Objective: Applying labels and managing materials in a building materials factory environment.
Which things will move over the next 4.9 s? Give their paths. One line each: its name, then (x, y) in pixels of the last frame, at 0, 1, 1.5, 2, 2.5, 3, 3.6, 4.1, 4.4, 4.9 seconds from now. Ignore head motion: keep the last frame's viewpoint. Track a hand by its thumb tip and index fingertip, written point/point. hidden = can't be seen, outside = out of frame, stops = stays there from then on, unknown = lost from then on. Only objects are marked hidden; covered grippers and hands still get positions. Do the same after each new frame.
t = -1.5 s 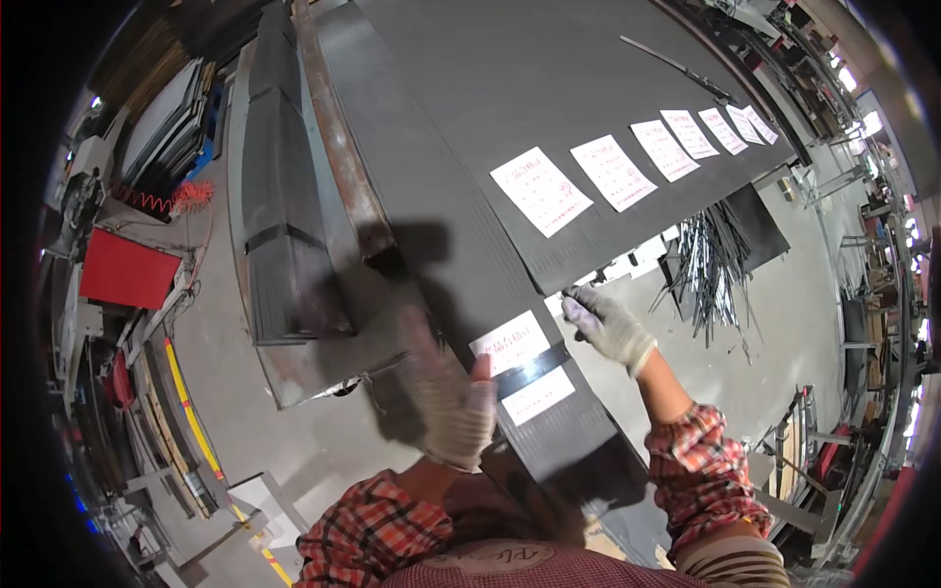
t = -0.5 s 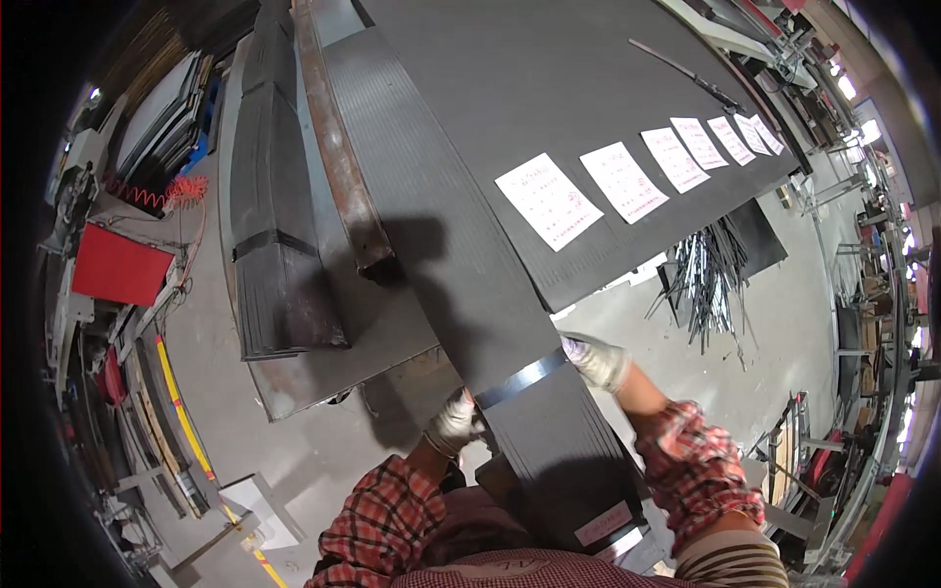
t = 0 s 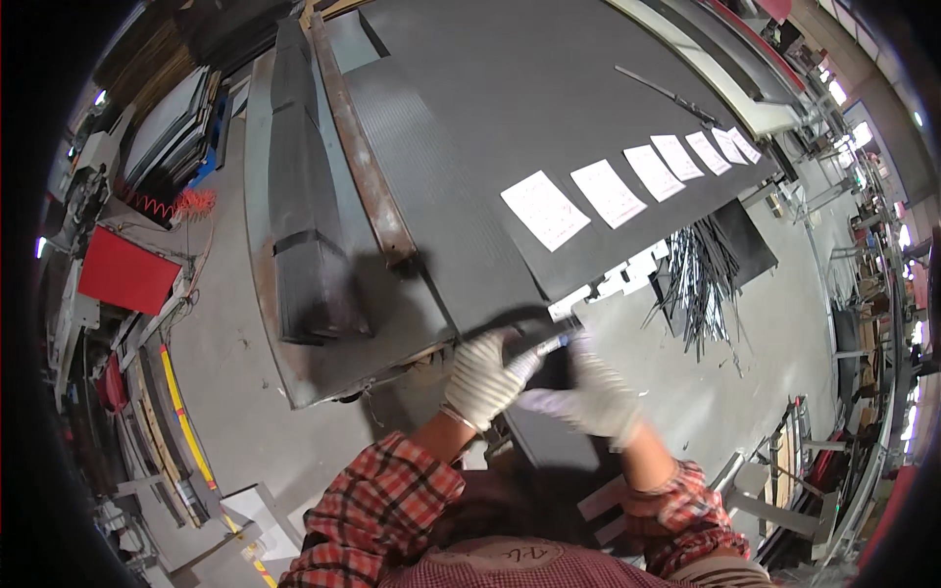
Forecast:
bundle of dark foam strips: (485, 294) (520, 365) (520, 365) (493, 325) (541, 390) (524, 398) (548, 410) (536, 399) stops
black tape roll: (541, 340) (618, 407) (502, 390) (424, 373) (576, 333) (590, 389) (595, 363) (600, 340) (611, 343) (595, 298)
long rusty metal bar: (357, 147) (357, 147) (357, 147) (357, 147) (357, 147) (357, 147) (357, 147) (354, 153) (367, 180) (366, 193)
left hand: (541, 352)/(534, 336) (538, 449)/(507, 412) (491, 382)/(487, 370) (415, 374)/(430, 379) (549, 370)/(519, 316) (501, 429)/(501, 424) (498, 359)/(462, 346) (412, 243)/(369, 215) (419, 281)/(369, 257) (420, 395)/(414, 399)
right hand: (528, 401)/(550, 321) (596, 472)/(566, 397) (542, 343)/(530, 344) (498, 406)/(527, 320) (563, 342)/(556, 325) (561, 398)/(577, 375) (545, 338)/(555, 346) (610, 326)/(592, 319) (694, 358)/(611, 316) (579, 316)/(575, 304)

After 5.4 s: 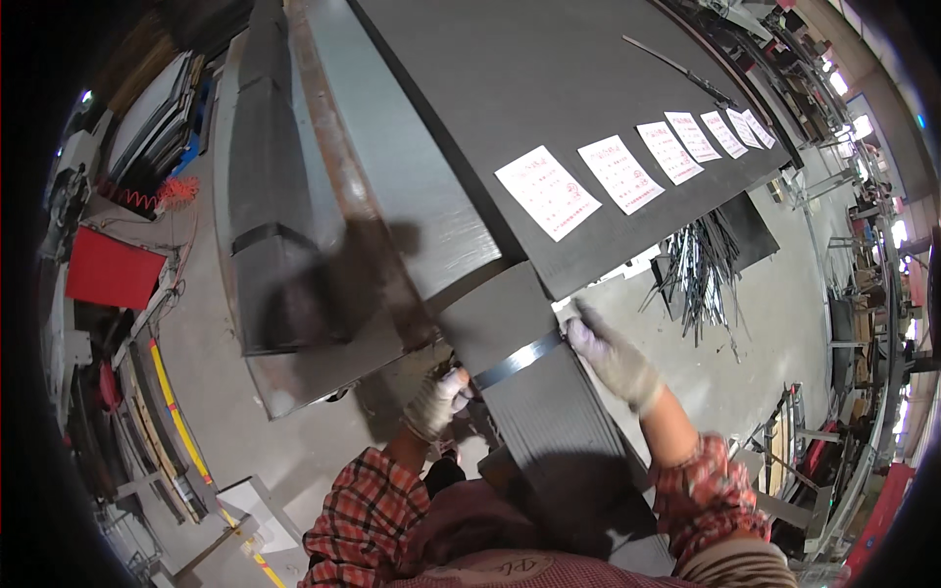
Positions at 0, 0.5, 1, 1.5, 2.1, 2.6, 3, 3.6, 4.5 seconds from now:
bundle of dark foam strips: (541, 404) (551, 440) (557, 414) (557, 414) (558, 434) (266, 110) (309, 123) stops
bundle of dark foam strips: (485, 121) (485, 121) (485, 121) (485, 121) (485, 121) (485, 121) (485, 121) (487, 67) (511, 137)
white paper label with red print: (547, 193) (547, 193) (547, 193) (547, 193) (547, 193) (547, 193) (547, 193) (562, 217) (580, 248)
black tape roll: (579, 323) (544, 347) (575, 335) (662, 406) (650, 382) (641, 365) (668, 343) (637, 361) hidden
long rusty metal bar: (348, 184) (348, 184) (348, 184) (389, 60) (391, 75) stops
left hand: (464, 371)/(477, 383) (528, 351)/(514, 339) (530, 341)/(498, 279) (468, 157)/(409, 132) (421, 306)/(493, 245) (341, 185)/(364, 170) (590, 267)/(581, 207) (558, 183)/(539, 135) (558, 326)/(530, 316)
right hand: (562, 343)/(534, 321) (544, 405)/(587, 303) (570, 345)/(573, 336) (671, 428)/(653, 385) (646, 578)/(685, 525) (643, 359)/(641, 343) (665, 329)/(655, 335) (635, 349)/(628, 357) (633, 290)/(622, 295)

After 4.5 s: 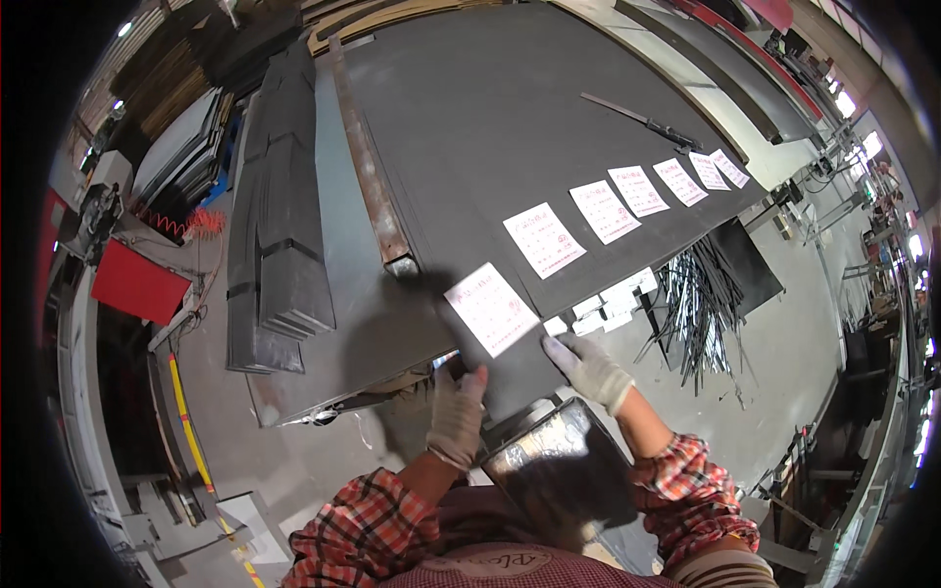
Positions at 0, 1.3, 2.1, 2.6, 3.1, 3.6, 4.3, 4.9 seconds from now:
bundle of dark foam strips: (434, 213) (457, 260) (449, 284) (497, 336) (487, 320) (483, 315) (488, 314) (522, 384)
white paper label with red print: (491, 309) (510, 368) (514, 385) (623, 548) (624, 539) (624, 539) (624, 539) hidden
black tape roll: hidden (433, 396) (565, 339) (594, 364) (573, 357) (438, 397) (561, 352) (605, 378)
left hand: (482, 377)/(466, 366) (430, 396)/(442, 403) (490, 367)/(434, 339) (507, 399)/(471, 363) (465, 401)/(458, 398) (447, 394)/(455, 392) (544, 390)/(523, 329) (520, 439)/(484, 411)
right hand: (552, 345)/(555, 349) (501, 427)/(537, 340) (558, 354)/(560, 341) (564, 398)/(573, 352) (553, 355)/(548, 352) (490, 415)/(522, 332) (557, 357)/(561, 353) (573, 399)/(598, 367)

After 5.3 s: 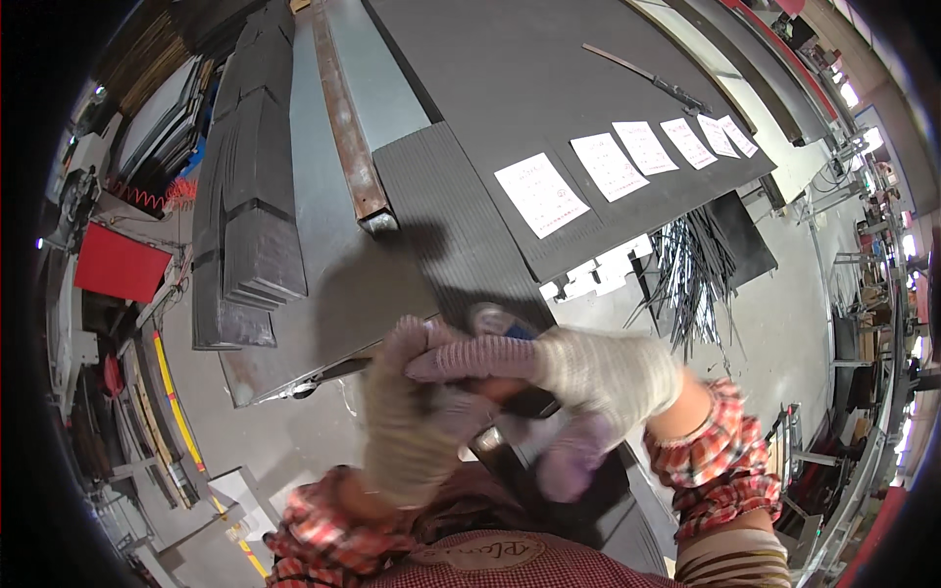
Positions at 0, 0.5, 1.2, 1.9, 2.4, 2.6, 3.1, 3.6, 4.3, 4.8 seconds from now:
bundle of dark foam strips: (478, 272) (478, 272) (508, 293) (512, 356) (537, 393) (527, 390) (527, 374) (527, 374) (527, 374) (503, 321)
black tape roll: (504, 345) (532, 339) (553, 333) (581, 338) (586, 334) (588, 332) (593, 329) (596, 332) (488, 339) (439, 341)
long rusty metal bar: (344, 118) (344, 118) (344, 118) (344, 118) (344, 118) (344, 118) (336, 114) (367, 160) (408, 66) (408, 66)
left hand: (501, 390)/(474, 344) (480, 366)/(489, 361) (532, 342)/(516, 315) (500, 380)/(441, 346) (500, 371)/(463, 357) (488, 369)/(454, 352) (380, 168)/(334, 150) (419, 268)/(371, 230) (468, 358)/(481, 351) (443, 351)/(447, 349)
right hand: (574, 492)/(489, 367) (549, 324)/(519, 312) (560, 376)/(591, 285) (554, 356)/(565, 340) (561, 335)/(562, 349) (549, 335)/(554, 343) (605, 308)/(590, 307) (643, 376)/(574, 305) (539, 329)/(520, 308) (489, 385)/(525, 299)

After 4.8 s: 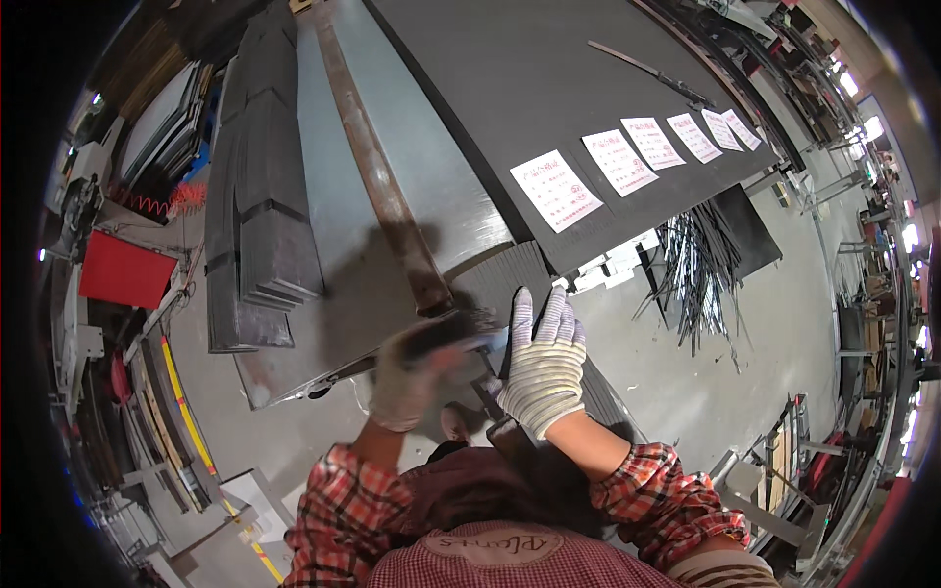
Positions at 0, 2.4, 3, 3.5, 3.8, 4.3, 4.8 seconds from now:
bundle of dark foam strips: (512, 316) (255, 118) (311, 142) stops
bundle of dark foam strips: (500, 121) (500, 121) (500, 121) (491, 74) (507, 120) (518, 162) (535, 181)
white paper label with red print: (556, 190) (556, 190) (556, 190) (555, 184) (573, 224) (577, 276) (598, 282)
black tape roll: (448, 338) (631, 355) (658, 321) (632, 335) (627, 285) (643, 279) (664, 271)
left hand: (453, 348)/(456, 346) (341, 230)/(359, 208) (555, 233)/(543, 179) (550, 189)/(538, 140) (569, 223)/(556, 170) (560, 336)/(539, 322) (536, 344)/(526, 343)
right hand: (498, 379)/(532, 294) (619, 339)/(623, 331) (653, 303)/(649, 310) (626, 320)/(622, 331) (635, 267)/(620, 271) (634, 306)/(626, 305) (670, 294)/(628, 261)

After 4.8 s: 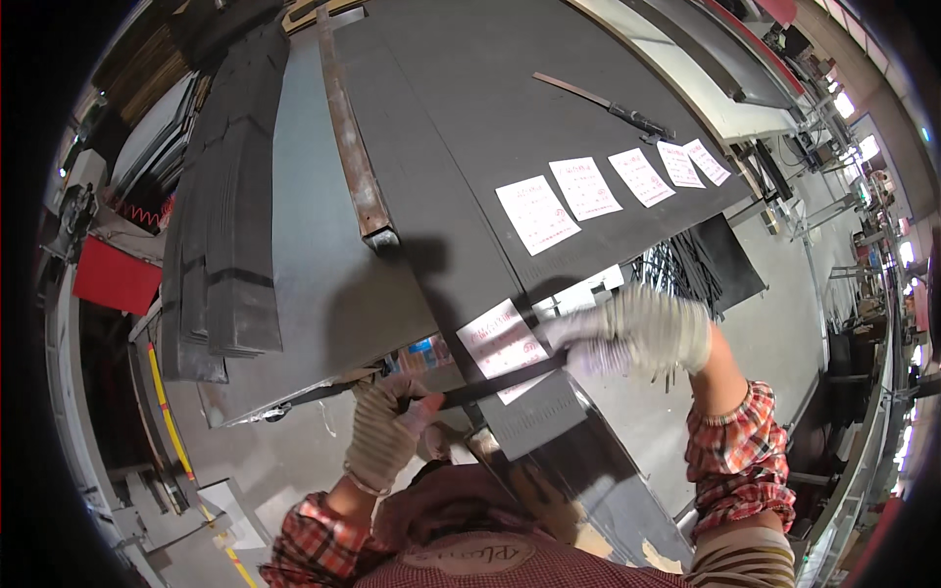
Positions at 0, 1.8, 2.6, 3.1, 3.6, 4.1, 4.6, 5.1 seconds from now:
bundle of dark foam strips: (444, 243) (481, 297) (481, 293) (493, 323) (470, 303) (470, 303) (479, 288) (490, 282)
white paper label with red print: (506, 350) (581, 475) (585, 488) (608, 528) stops
black tape roll: (585, 341) (622, 449) hidden hidden (586, 322) (462, 401) (549, 351) (571, 334)
left hand: (444, 403)/(436, 400) (533, 499)/(522, 456) (493, 372)/(449, 351) (495, 387)/(462, 358) (437, 399)/(431, 396) (464, 378)/(476, 386) (531, 361)/(519, 343) (527, 364)/(498, 311)
right hand: (586, 368)/(547, 327) (610, 464)/(602, 425) (553, 344)/(557, 341) (558, 355)/(564, 346) (572, 381)/(539, 336) (518, 385)/(533, 328) (549, 390)/(586, 314) (558, 335)/(557, 334)

